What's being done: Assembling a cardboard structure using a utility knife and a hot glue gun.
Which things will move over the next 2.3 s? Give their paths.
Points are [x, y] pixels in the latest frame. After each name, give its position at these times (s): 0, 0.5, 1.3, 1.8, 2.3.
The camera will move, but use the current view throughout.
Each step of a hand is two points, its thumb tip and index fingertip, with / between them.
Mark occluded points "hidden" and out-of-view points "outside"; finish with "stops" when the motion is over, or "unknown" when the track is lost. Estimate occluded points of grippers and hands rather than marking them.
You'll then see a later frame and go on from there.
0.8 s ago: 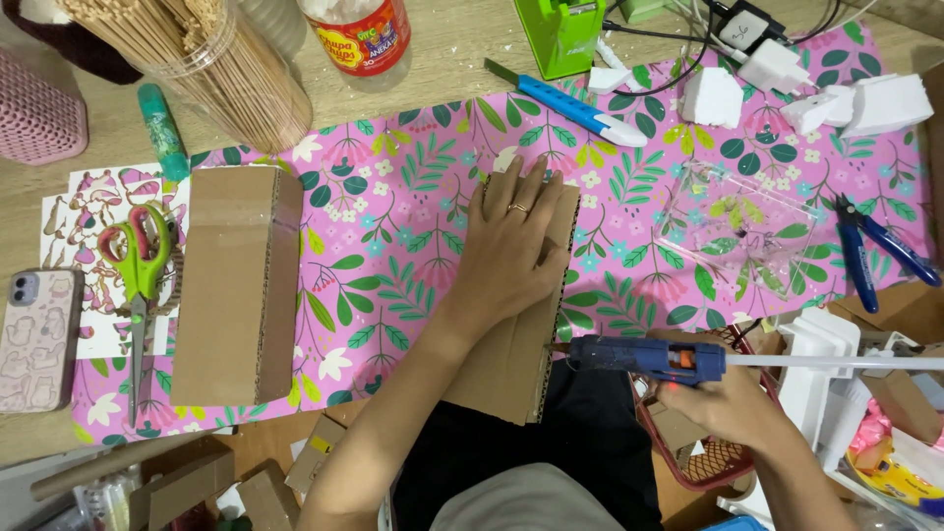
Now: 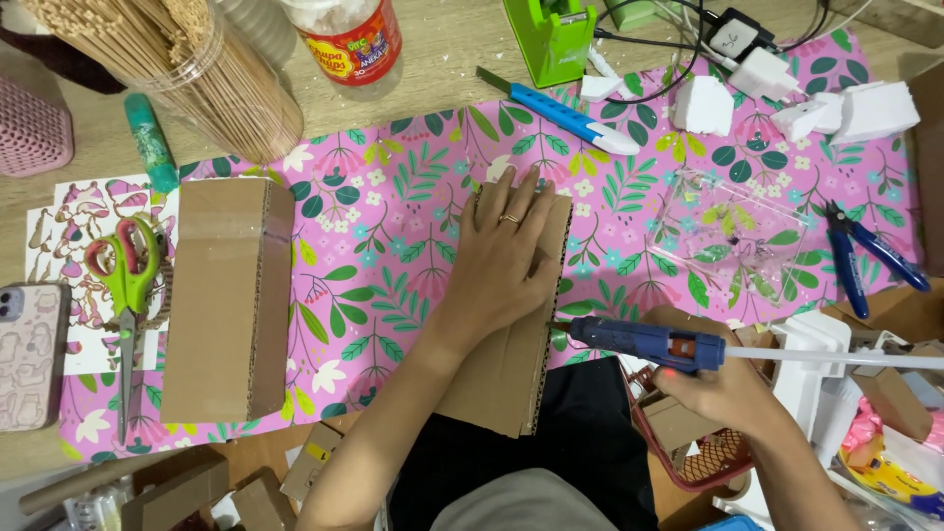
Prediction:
blue hot glue gun: [656, 342] [658, 340] [804, 248] [775, 219] [759, 211]
folded brown cardboard piece: [503, 313] [504, 310] [524, 296] [518, 298] [514, 292]
left hand: [544, 252]/[553, 189] [548, 251]/[553, 187] [529, 216]/[525, 162] [506, 205]/[483, 156] [491, 204]/[473, 154]
right hand: [657, 372]/[656, 362] [655, 373]/[643, 356] [769, 284]/[779, 269] [779, 244]/[792, 230] [710, 308]/[716, 285]

